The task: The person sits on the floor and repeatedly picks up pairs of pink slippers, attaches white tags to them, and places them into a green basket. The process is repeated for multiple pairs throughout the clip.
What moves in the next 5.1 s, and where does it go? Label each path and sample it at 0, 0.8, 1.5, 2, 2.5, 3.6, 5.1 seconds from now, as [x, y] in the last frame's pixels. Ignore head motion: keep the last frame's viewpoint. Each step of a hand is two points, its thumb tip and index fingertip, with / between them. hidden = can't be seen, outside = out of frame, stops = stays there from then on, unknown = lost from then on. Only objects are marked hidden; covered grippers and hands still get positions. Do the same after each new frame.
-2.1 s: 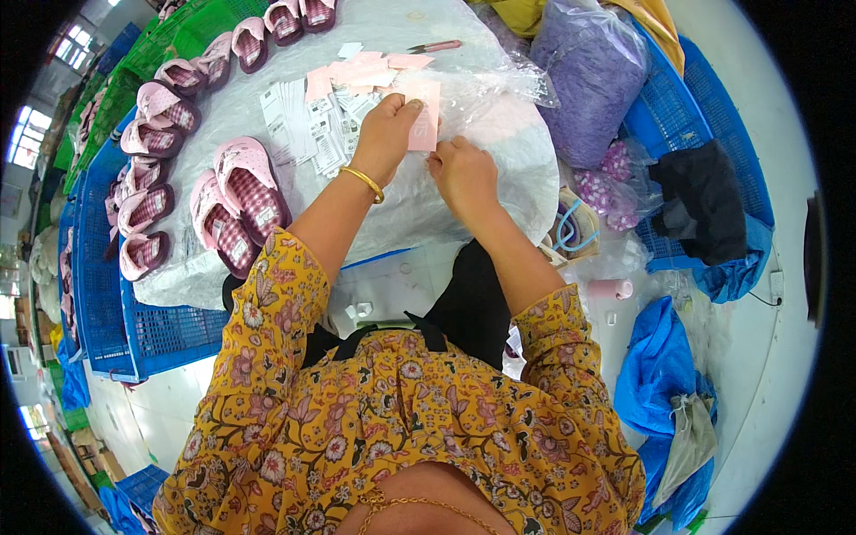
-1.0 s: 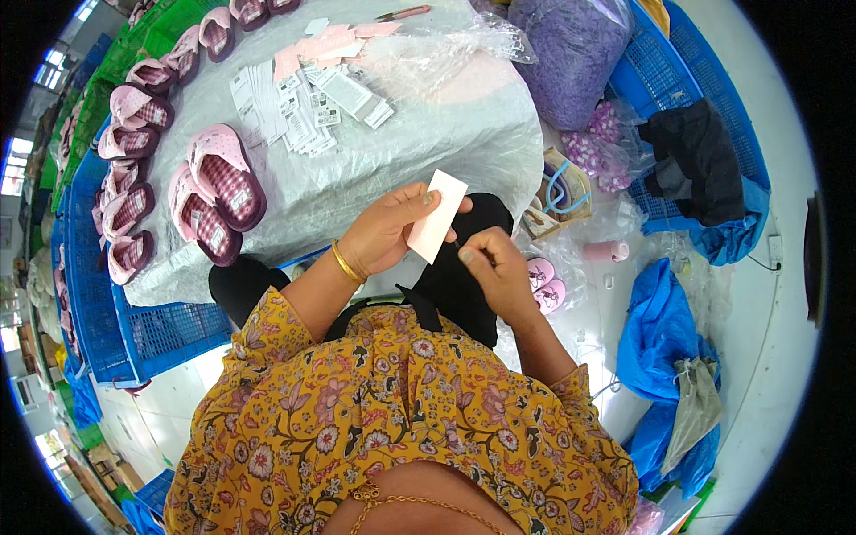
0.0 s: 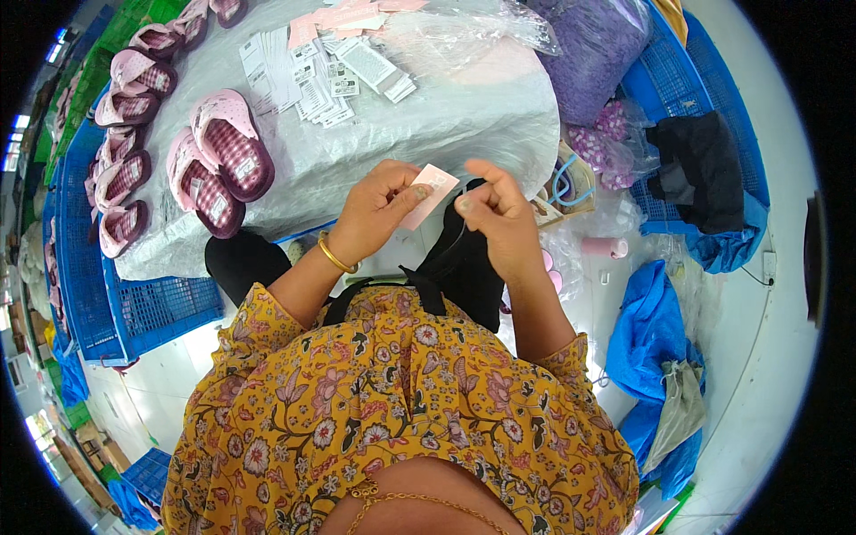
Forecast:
pink paper tag: [428, 195] [408, 166] [419, 174] [391, 246] [407, 257] [417, 202] [357, 205]
thin tag string: [464, 207] [433, 250] [438, 248] [445, 258] [420, 233] hidden hidden
white barcode tag: hidden hidden hidden hidden hidden [266, 60] [310, 82]
left hand: [424, 194]/[424, 191] [394, 159]/[408, 162] [399, 167]/[416, 174] [413, 227]/[414, 222] [396, 204]/[387, 200] [257, 73]/[259, 42] [299, 101]/[293, 66]
right hand: [461, 199]/[466, 171] [421, 214]/[421, 200] [426, 212]/[430, 202] [422, 235]/[428, 229] [405, 213]/[408, 191] [430, 203]/[432, 199] [343, 155]/[346, 149]

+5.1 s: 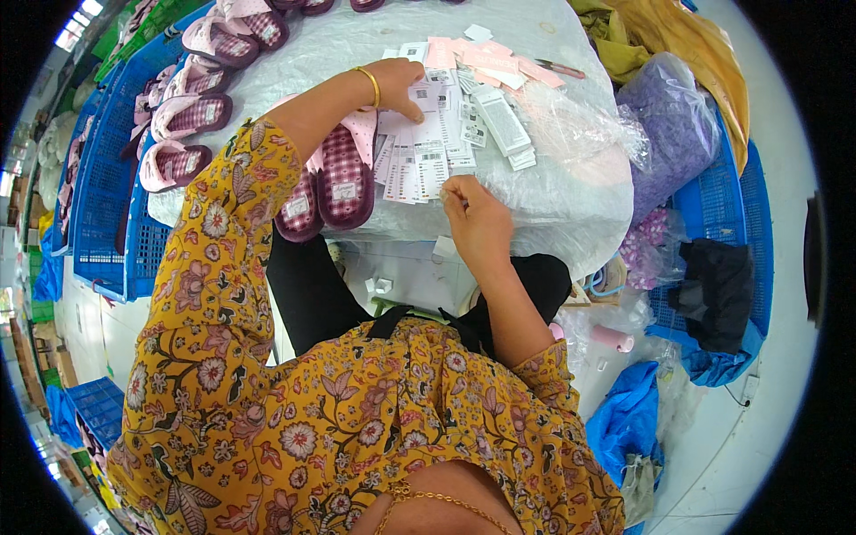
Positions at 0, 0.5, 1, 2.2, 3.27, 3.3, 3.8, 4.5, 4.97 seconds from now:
pink paper tag: [444, 247] [456, 250] [463, 292] [461, 290] [456, 302] [455, 304] hidden hidden hidden
thin tag string: hidden hidden hidden [462, 253] [461, 261] [460, 261] [458, 268] [492, 240] [496, 240]
white barcode tag: [428, 107] [460, 177] [455, 211] [439, 259] [439, 265] [439, 265] [451, 273] [478, 248] [483, 248]
translucent gray tag: hidden hidden hidden hidden hidden hidden [501, 123] [497, 119] [490, 98]
left hand: [413, 122]/[415, 83] [436, 185]/[427, 161] [442, 237]/[433, 212] [442, 242]/[440, 236] [449, 266]/[447, 263] [449, 266]/[446, 263] [451, 260]/[445, 263] [490, 117]/[465, 91] [482, 87]/[463, 85]
right hand: [447, 197]/[451, 191] [486, 222]/[485, 219] [483, 250]/[486, 244] [460, 263]/[475, 234] [458, 262]/[462, 249] [457, 262]/[461, 250] [459, 276]/[461, 263] [494, 249]/[498, 244] [499, 249]/[500, 245]

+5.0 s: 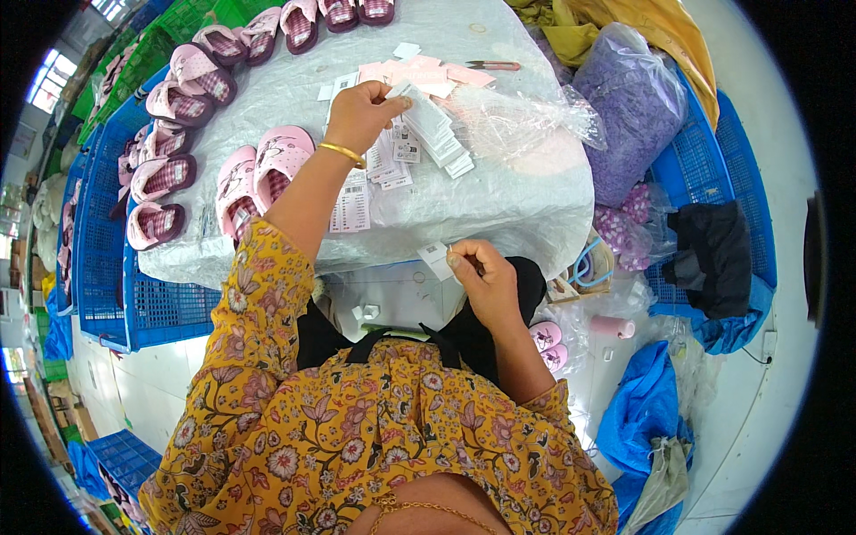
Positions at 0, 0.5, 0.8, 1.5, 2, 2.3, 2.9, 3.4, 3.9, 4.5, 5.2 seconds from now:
pink paper tag: hidden [445, 258] [415, 242] [431, 260] [434, 264] [435, 266] hidden hidden hidden hidden hidden
thin tag string: [448, 250] [440, 204] [410, 174] [412, 190] [417, 205] [418, 208] [419, 210] [423, 215] [422, 225] [430, 219] hidden
white barcode tag: [436, 261] [418, 231] [396, 219] [400, 235] [406, 250] [408, 254] [409, 263] [411, 265] [416, 278] [426, 283] [448, 265]
translucent gray tag: [420, 112] [405, 123] [400, 166] [411, 186] [416, 201] [414, 205] [420, 223] [419, 221] [414, 238] [422, 239] [427, 252]
left hand: [410, 104]/[395, 106] [386, 114]/[374, 118] [397, 172]/[387, 170] [401, 192]/[392, 189] [405, 209]/[401, 207] [406, 213]/[403, 210] [410, 227]/[416, 215] [407, 214]/[412, 207] [410, 222]/[415, 220] [417, 192]/[412, 185] [396, 163]/[398, 156]
right hand: [452, 259]/[454, 255] [437, 213]/[446, 193] [415, 188]/[430, 155] [413, 203]/[421, 174] [422, 213]/[423, 193] [421, 212]/[423, 196] [424, 220]/[429, 205] [427, 225]/[430, 197] [423, 236]/[428, 221] [431, 231]/[433, 218] [438, 236]/[440, 226]

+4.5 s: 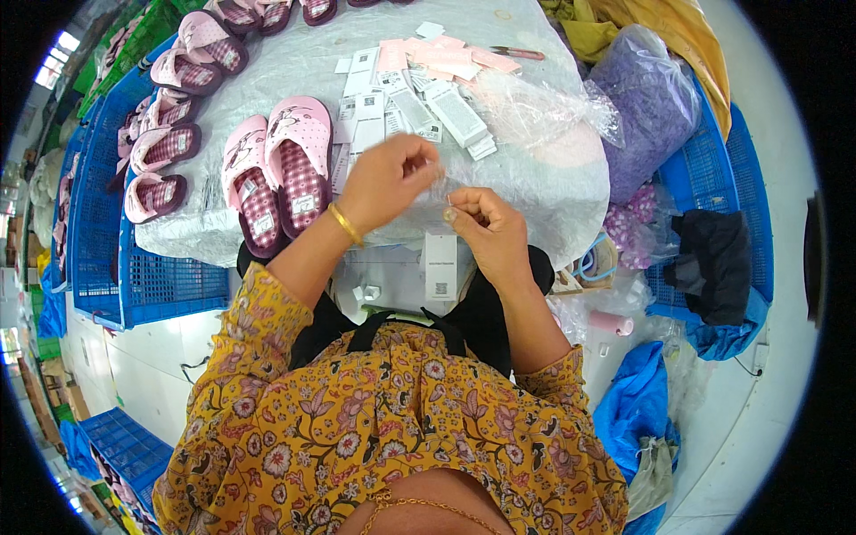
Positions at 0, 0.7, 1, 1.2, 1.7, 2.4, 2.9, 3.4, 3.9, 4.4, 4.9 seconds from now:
white barcode tag: [440, 267] [463, 250] [477, 249] [471, 252] [458, 260] [438, 272] [380, 291] [288, 263] [338, 275] [301, 259] [320, 256]
translucent gray tag: [440, 222] [442, 236] [448, 224] [453, 228] [435, 249] hidden hidden hidden hidden hidden hidden
small white tag: hidden [408, 103] [425, 155] [439, 185] [444, 204] [421, 235] [369, 260] hidden hidden hidden hidden
pink slipper with plaid insole: [300, 163] [300, 163] [300, 163] [300, 163] [300, 163] [300, 163] [300, 163] [309, 162] [312, 158] stops
left hand: [437, 173]/[432, 166] [414, 142]/[417, 136] [403, 157]/[410, 144] [419, 183]/[426, 171] [431, 201]/[436, 192] [418, 230]/[413, 224] [345, 225]/[346, 214] [290, 165]/[295, 158] [286, 169]/[296, 157] [288, 169]/[299, 156] [298, 162]/[303, 157]
right hand: [448, 214]/[451, 201] [455, 220]/[457, 210] [470, 209]/[472, 200] [460, 207]/[462, 197] [454, 222]/[458, 201] [437, 240]/[444, 221] [388, 251]/[392, 246] [305, 180]/[310, 165] [312, 184]/[314, 167] [313, 179]/[315, 163] [310, 173]/[318, 157]

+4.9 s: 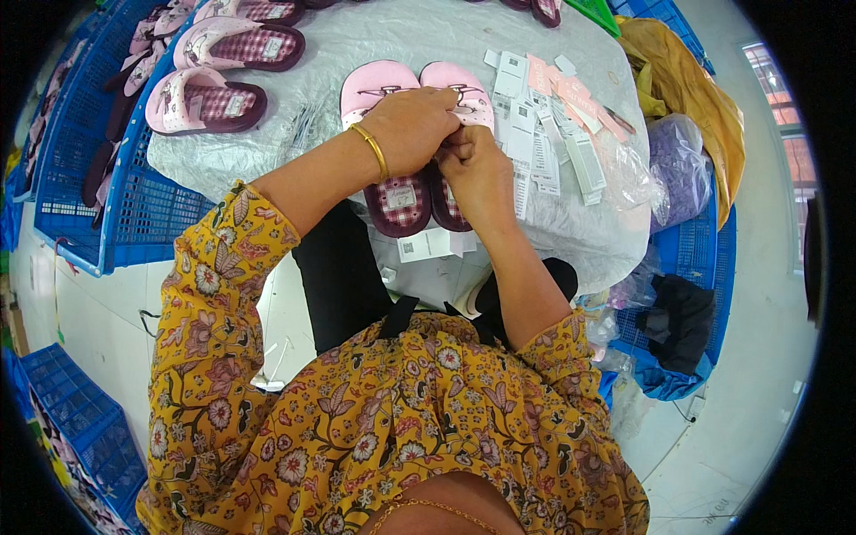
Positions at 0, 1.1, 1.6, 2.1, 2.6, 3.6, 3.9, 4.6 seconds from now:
pink paper tag: hidden hidden hidden hidden hidden [427, 247] [437, 224] [418, 214]
white barcode tag: [425, 245] [451, 245] [445, 245] [428, 238] [439, 235] [454, 229] [431, 203] [411, 181]
small white tag: hidden hidden hidden hidden hidden [490, 184] [469, 160] [466, 158]
left hand: [436, 137]/[439, 133] [395, 148]/[409, 135] [401, 156]/[411, 139] [404, 146]/[418, 131] [412, 134]/[425, 125] [407, 129]/[406, 119] [419, 107]/[418, 106] [422, 113]/[425, 111]
right hand: [444, 154]/[455, 141] [427, 169]/[438, 149] [427, 163]/[432, 145] [428, 148]/[428, 137] [432, 162]/[442, 148] [492, 212]/[495, 186] [490, 192]/[504, 161] [451, 199]/[460, 189]

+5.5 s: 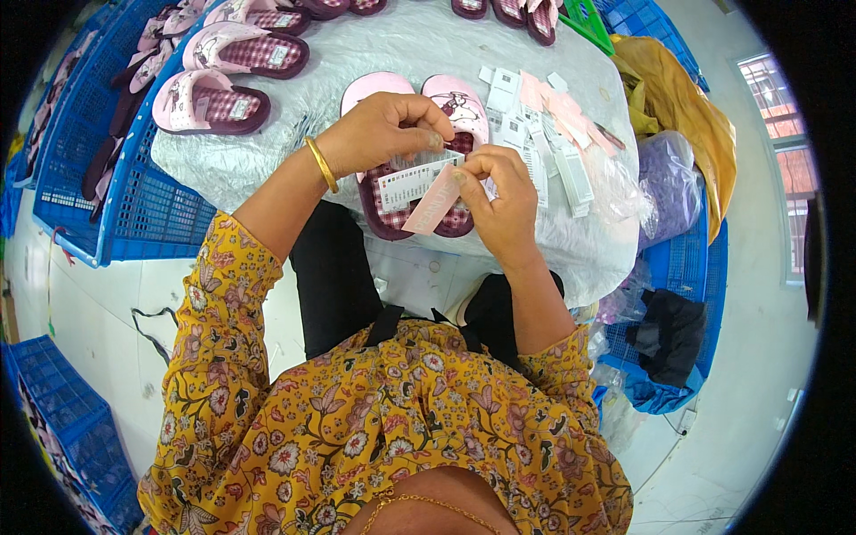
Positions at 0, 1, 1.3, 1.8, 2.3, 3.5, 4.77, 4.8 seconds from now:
pink paper tag: [433, 201] [433, 204] [434, 205] [433, 206] [429, 210] [431, 212] [525, 208] [525, 208]
white barcode tag: [412, 185] [409, 194] [409, 195] [412, 194] [417, 194] [420, 198] [487, 188] [496, 170]
pink slipper with plaid insole: [383, 155] [383, 155] [383, 155] [383, 155] [383, 155] [383, 155] [428, 155] [438, 138]
pink slipper with plaid insole: [456, 151] [456, 151] [456, 151] [456, 151] [456, 151] [456, 151] [450, 114] [456, 97]
left hand: [435, 143]/[445, 138] [441, 162]/[452, 155] [444, 164]/[453, 157] [444, 164]/[452, 158] [443, 167]/[449, 161] [445, 169]/[448, 164] [323, 118]/[324, 117] [324, 120]/[325, 119]
right hand: [460, 176]/[470, 170] [455, 172]/[466, 166] [455, 174]/[466, 167] [455, 173]/[467, 167] [454, 176]/[463, 171] [457, 181]/[463, 174] [477, 131]/[464, 110] [488, 94]/[477, 75]

